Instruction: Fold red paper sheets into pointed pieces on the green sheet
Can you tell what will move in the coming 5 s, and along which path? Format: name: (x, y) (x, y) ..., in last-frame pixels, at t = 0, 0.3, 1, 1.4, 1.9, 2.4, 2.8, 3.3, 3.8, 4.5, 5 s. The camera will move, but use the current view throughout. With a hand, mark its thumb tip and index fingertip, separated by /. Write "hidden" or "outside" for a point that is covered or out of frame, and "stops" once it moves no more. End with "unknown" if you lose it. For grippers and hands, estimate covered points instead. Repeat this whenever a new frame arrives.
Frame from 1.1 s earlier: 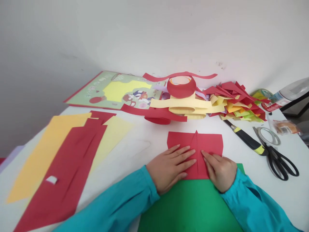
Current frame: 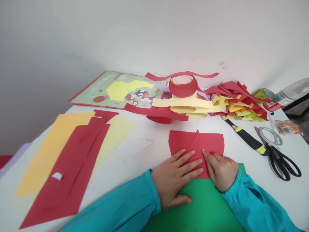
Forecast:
left hand: (192, 205)/(203, 170) (191, 204)/(204, 170) (190, 202)/(206, 177) (187, 201)/(206, 177) (187, 201)/(205, 177) (187, 200)/(205, 177) (189, 202)/(206, 177) (179, 194)/(200, 179) (169, 188)/(185, 182) (193, 183)/(191, 178) (202, 188)/(198, 183)
right hand: (208, 159)/(202, 150) (207, 159)/(203, 150) (206, 171)/(210, 147) (205, 172)/(211, 146) (210, 176)/(212, 145) (219, 164)/(213, 146) (203, 173)/(194, 170) (205, 174)/(196, 172) (207, 174)/(196, 172) (202, 178)/(196, 173) (202, 178)/(200, 182)

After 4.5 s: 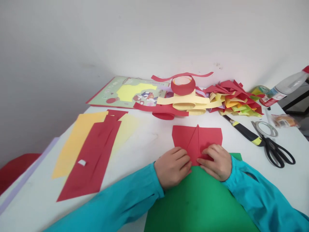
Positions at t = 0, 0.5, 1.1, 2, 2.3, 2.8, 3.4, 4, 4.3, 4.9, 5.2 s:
folded red paper sheet: (197, 144) (198, 146) (203, 144) (196, 145) (192, 145) (191, 145) (187, 143) (188, 144) (190, 143) stops
left hand: (193, 168)/(191, 165) (200, 169)/(197, 168) (192, 161)/(190, 161) (197, 165)/(199, 159) (199, 169)/(199, 165) (199, 167)/(200, 164) (197, 163)/(199, 161) (199, 167)/(203, 162) (199, 165)/(202, 160) stops
right hand: (201, 165)/(196, 161) (200, 163)/(200, 167) (206, 158)/(204, 158) (208, 162)/(203, 158) (206, 164)/(200, 159) (206, 164)/(203, 159) (207, 159)/(207, 158) (205, 164)/(200, 159) (205, 163)/(200, 158) (202, 161)/(208, 163) (204, 160)/(203, 155)

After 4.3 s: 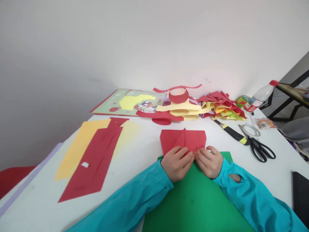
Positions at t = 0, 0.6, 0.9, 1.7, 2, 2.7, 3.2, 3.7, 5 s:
folded red paper sheet: (184, 142) (185, 142) (186, 141) (193, 143) (194, 143) (195, 142) (195, 142) (198, 145) (200, 147)
left hand: (192, 160)/(195, 157) (192, 158)/(193, 157) (192, 158)/(195, 157) (191, 159)/(192, 159) (190, 156)/(183, 162) (186, 156)/(180, 162) (185, 160)/(183, 162) (186, 163)/(187, 163) (180, 146)/(179, 148)
right hand: (197, 158)/(194, 156) (195, 157)/(201, 160) (197, 156)/(196, 153) (199, 162)/(194, 157) (201, 160)/(196, 155) (203, 158)/(197, 154) (201, 155)/(198, 151) (201, 161)/(194, 158) (204, 165)/(195, 163)

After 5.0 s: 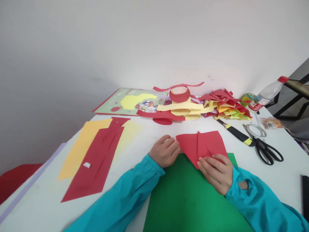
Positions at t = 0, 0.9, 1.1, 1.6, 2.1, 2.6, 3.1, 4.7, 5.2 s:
folded red paper sheet: (202, 149) (192, 137) (192, 139) (194, 142) (191, 144) (190, 143) (194, 140) (198, 138) (197, 137)
left hand: (181, 147)/(180, 149) (179, 146)/(182, 147) (187, 152)/(189, 151) (191, 160)/(193, 160) (192, 161)/(193, 164) (190, 157)/(191, 158) (172, 139)/(170, 139) (180, 142)/(183, 138) (179, 143)/(183, 141)
right hand: (206, 168)/(197, 166) (207, 150)/(203, 145) (204, 154)/(199, 150) (200, 163)/(195, 160) (198, 161)/(197, 160) (202, 158)/(202, 159) (222, 144)/(221, 128) (218, 145)/(207, 136) (206, 142)/(213, 127)

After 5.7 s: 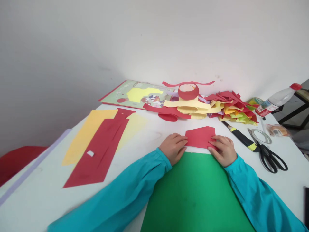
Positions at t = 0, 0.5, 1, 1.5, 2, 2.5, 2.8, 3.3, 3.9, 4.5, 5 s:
folded red paper sheet: (200, 138) (199, 140) (206, 148) (205, 166) (203, 167) (200, 163) (200, 163) (199, 163) (198, 162) (197, 161) (200, 169)
left hand: (186, 146)/(189, 143) (187, 145)/(191, 142) (188, 149)/(191, 150) (196, 159)/(199, 155) (194, 158)/(194, 155) (191, 156)/(194, 155) (191, 155)/(193, 155) (189, 154)/(193, 154) (189, 154)/(192, 153) (188, 154)/(192, 153) (192, 159)/(193, 156)
right hand: (209, 148)/(208, 143) (208, 150)/(207, 140) (217, 151)/(214, 143) (219, 150)/(216, 151) (220, 151)/(218, 146) (216, 153)/(217, 149) (218, 152)/(218, 150) (216, 152)/(217, 149) (219, 152)/(219, 150) (215, 154)/(213, 149) (211, 155)/(211, 156)

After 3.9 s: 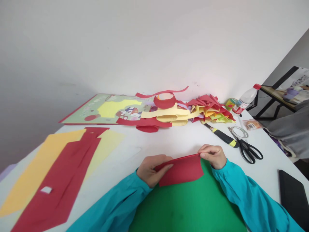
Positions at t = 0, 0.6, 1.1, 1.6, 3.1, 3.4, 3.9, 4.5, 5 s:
folded red paper sheet: (181, 170) (180, 169) (184, 177) (187, 174) (197, 158) (191, 154) (184, 154) stops
left hand: (171, 164)/(175, 162) (171, 164)/(175, 162) (175, 169)/(177, 165) (174, 163)/(171, 166) (168, 166)/(175, 157) (171, 161)/(171, 170) (167, 154)/(156, 170) (166, 154)/(164, 164) (166, 154)/(164, 163)
right hand: (200, 156)/(200, 154) (196, 158)/(195, 154) (194, 160)/(195, 160) (197, 153)/(198, 154) (199, 147)/(200, 148) (202, 142)/(196, 147) (193, 160)/(195, 162) (192, 161)/(195, 163) (191, 159)/(195, 162)

